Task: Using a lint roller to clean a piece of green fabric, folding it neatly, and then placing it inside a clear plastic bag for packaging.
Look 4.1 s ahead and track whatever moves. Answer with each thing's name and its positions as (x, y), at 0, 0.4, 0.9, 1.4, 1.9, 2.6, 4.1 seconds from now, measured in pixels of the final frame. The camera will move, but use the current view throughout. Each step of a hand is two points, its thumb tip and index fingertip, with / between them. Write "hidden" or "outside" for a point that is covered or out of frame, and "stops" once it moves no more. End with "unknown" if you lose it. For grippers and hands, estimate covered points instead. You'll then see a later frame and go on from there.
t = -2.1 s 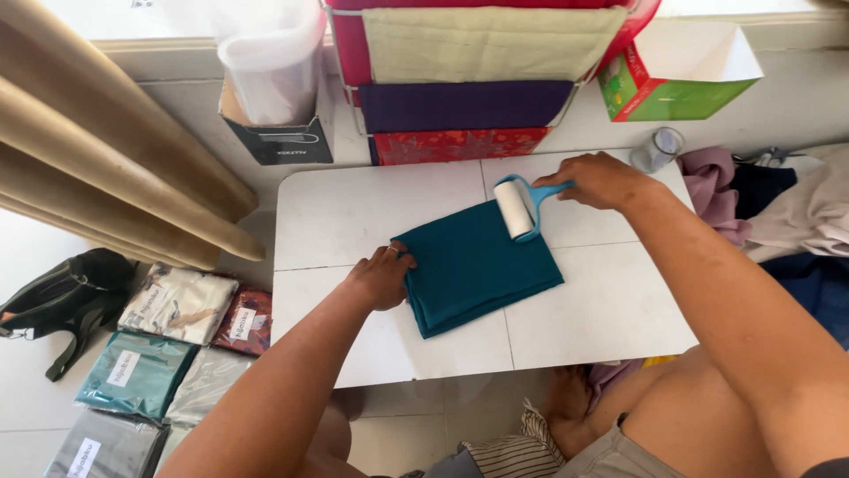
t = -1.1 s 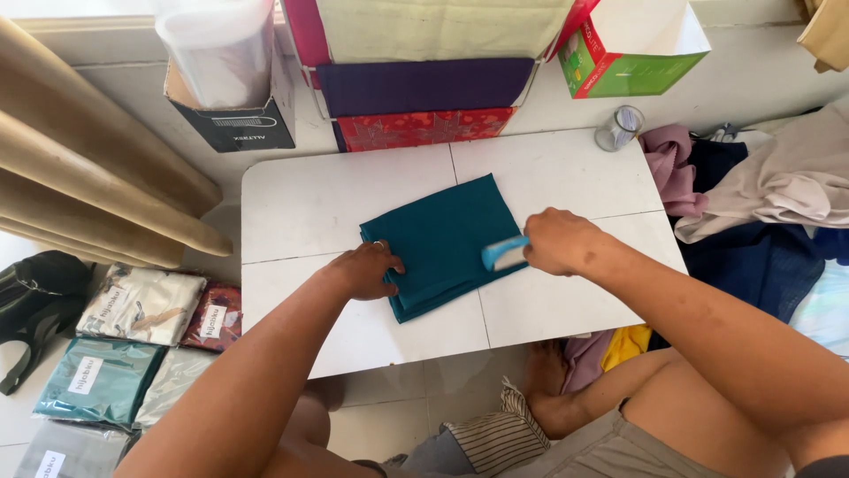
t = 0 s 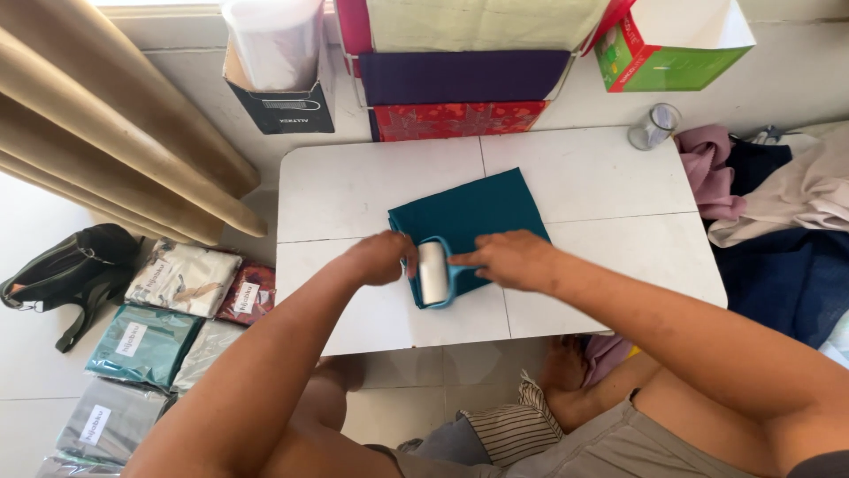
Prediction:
blue lint roller: (447, 268) (449, 261) (417, 227) (454, 209) (564, 190) (678, 32) (704, 62)
left hand: (391, 266)/(411, 275) (369, 243)/(383, 239) (359, 239)/(367, 225) (389, 246)/(408, 237) (385, 236)/(389, 231) (415, 227)/(410, 192) (433, 272)/(437, 262)
right hand: (480, 273)/(451, 264) (462, 269)/(452, 257) (431, 234)/(420, 222) (484, 204)/(458, 196) (595, 190)/(575, 183) (704, 48)/(723, 5) (526, 252)/(520, 233)

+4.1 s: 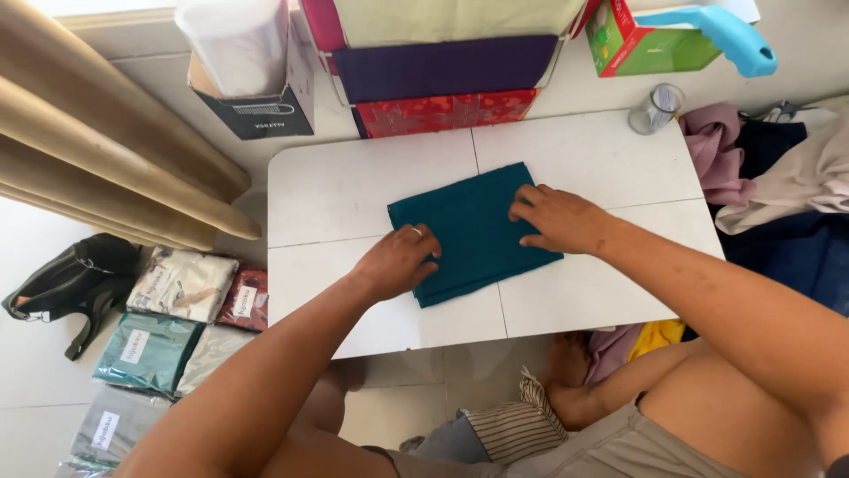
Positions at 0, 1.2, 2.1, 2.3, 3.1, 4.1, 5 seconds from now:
blue lint roller: (710, 27) (617, 42) (519, 163) (535, 204) (559, 210) (455, 275) (458, 206)
left hand: (429, 267)/(433, 256) (470, 249)/(455, 218) (475, 288)/(436, 232) (474, 287)/(435, 231) (475, 292)/(439, 228) (402, 251)/(412, 228) (372, 255)/(379, 228)
right hand: (525, 240)/(518, 220) (650, 118)/(655, 50) (552, 186)/(548, 174) (549, 187)/(544, 173) (605, 199)/(571, 204) (488, 267)/(462, 276) (480, 190)/(454, 201)

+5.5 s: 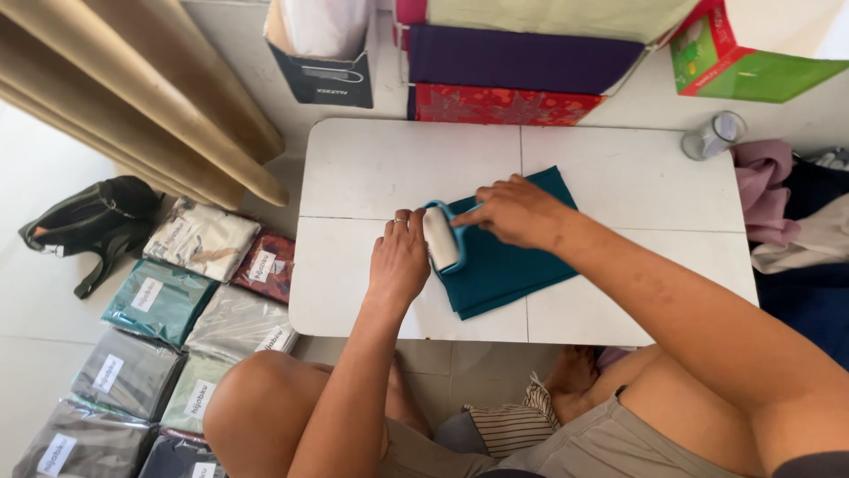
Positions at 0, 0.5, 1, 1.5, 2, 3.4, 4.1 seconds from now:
blue lint roller: (452, 231) (554, 193) (574, 226) (574, 240) (593, 262) (517, 273) (552, 196)
left hand: (417, 247)/(420, 212) (467, 267)/(458, 248) (462, 290)/(458, 243) (458, 290)/(456, 246) (446, 260)/(456, 242) (473, 296)/(469, 246) (454, 271)/(455, 246)
right hand: (485, 227)/(459, 226) (595, 186)/(566, 184) (603, 230)/(591, 220) (609, 239)/(604, 233) (628, 271)/(619, 258) (560, 283)/(533, 275) (589, 190)/(564, 186)

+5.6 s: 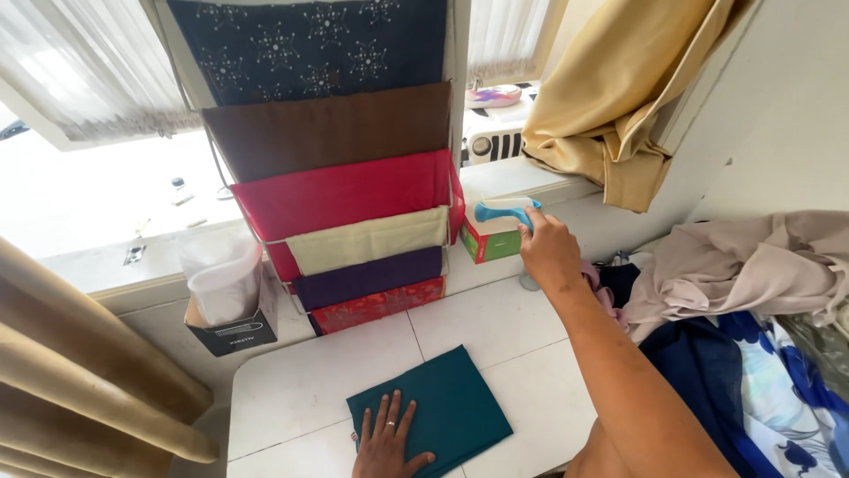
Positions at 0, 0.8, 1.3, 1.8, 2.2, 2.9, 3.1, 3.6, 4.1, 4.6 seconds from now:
teal green folded fabric: (432, 412) (433, 416) (438, 426) (451, 416) (436, 424) (424, 424) (414, 427) (413, 429) (422, 421) (422, 421)
blue lint roller: (511, 212) (524, 229) (524, 229) (524, 229) (524, 229) (524, 229) (524, 229) (524, 229) (524, 229) (513, 224)
left hand: (439, 456)/(413, 404) (438, 435)/(414, 393) (445, 386)/(411, 366) (467, 382)/(433, 365) (403, 395)/(374, 379) (374, 430)/(369, 420) (381, 410)/(376, 391) (428, 459)/(394, 405) stops
right hand: (523, 227)/(528, 210) (469, 401)/(479, 363) (480, 387)/(484, 386) (487, 368)/(486, 365) (437, 387)/(439, 377) (387, 431)/(386, 417) (408, 413)/(399, 407) (407, 429)/(405, 390) (481, 251)/(497, 251) (523, 226)/(525, 198)

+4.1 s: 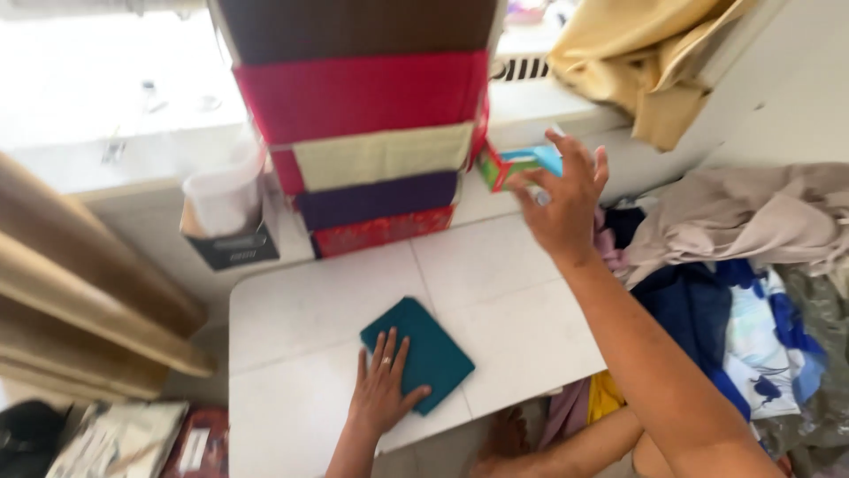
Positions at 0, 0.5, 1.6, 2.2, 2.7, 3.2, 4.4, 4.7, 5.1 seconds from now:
teal green folded fabric: (418, 353) (418, 353) (418, 353) (418, 353) (418, 353) (420, 355) (430, 369) (424, 361) (446, 385)
blue lint roller: (537, 158) (531, 158) (439, 341) (456, 360) (460, 353) (485, 311) (448, 335) (465, 324) (470, 359)
left hand: (431, 387)/(401, 340) (430, 387)/(396, 337) (427, 399)/(390, 342) (425, 396)/(390, 339) (400, 373)/(397, 333) (449, 381)/(418, 364) (438, 392)/(407, 346) (438, 381)/(398, 346) (432, 408)/(413, 360)
right hand: (504, 180)/(520, 182) (543, 161)/(548, 129) (455, 342)/(449, 332) (475, 354)/(472, 347) (485, 357)/(473, 345) (506, 328)/(499, 309) (463, 335)/(457, 324) (488, 334)/(476, 317) (490, 376)/(483, 356)

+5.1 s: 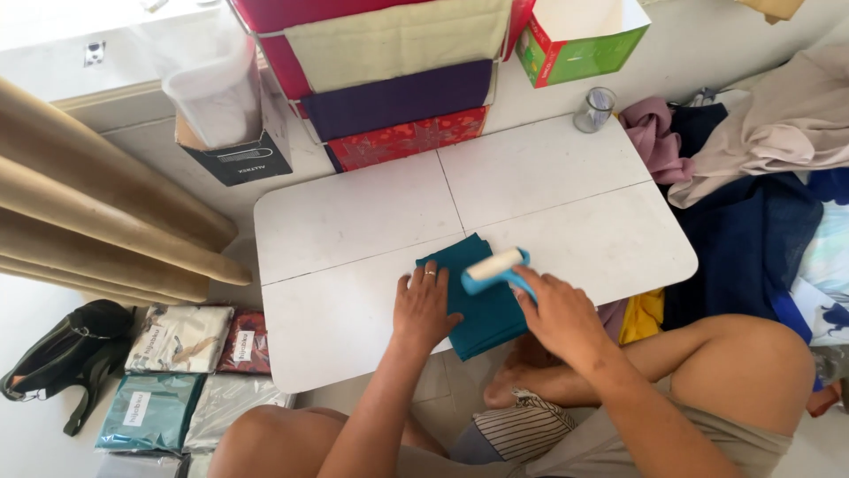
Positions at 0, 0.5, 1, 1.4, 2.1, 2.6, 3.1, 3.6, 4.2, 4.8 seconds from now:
teal green folded fabric: (474, 297) (472, 297) (434, 264) (435, 262) (435, 262) (435, 262) (479, 276) (485, 275) (464, 257) (453, 255)
blue lint roller: (500, 274) (490, 270) (500, 240) (453, 240) (483, 252) outside (617, 37) (617, 37) (617, 37) (596, 38)
left hand: (458, 318)/(440, 272) (458, 322)/(439, 268) (460, 295)/(426, 249) (461, 304)/(410, 243) (476, 311)/(433, 245) (469, 327)/(469, 277) (491, 310)/(496, 288) (457, 286)/(450, 268) (409, 253)/(399, 230) (458, 291)/(474, 265)
right hand: (520, 292)/(514, 271) (501, 280)/(503, 268) (522, 263)/(515, 237) (472, 245)/(461, 233) (508, 264)/(494, 247) (673, 30)/outside (522, 146)/(543, 60) (487, 257)/(477, 246) (523, 247)/(535, 236) (605, 45)/outside

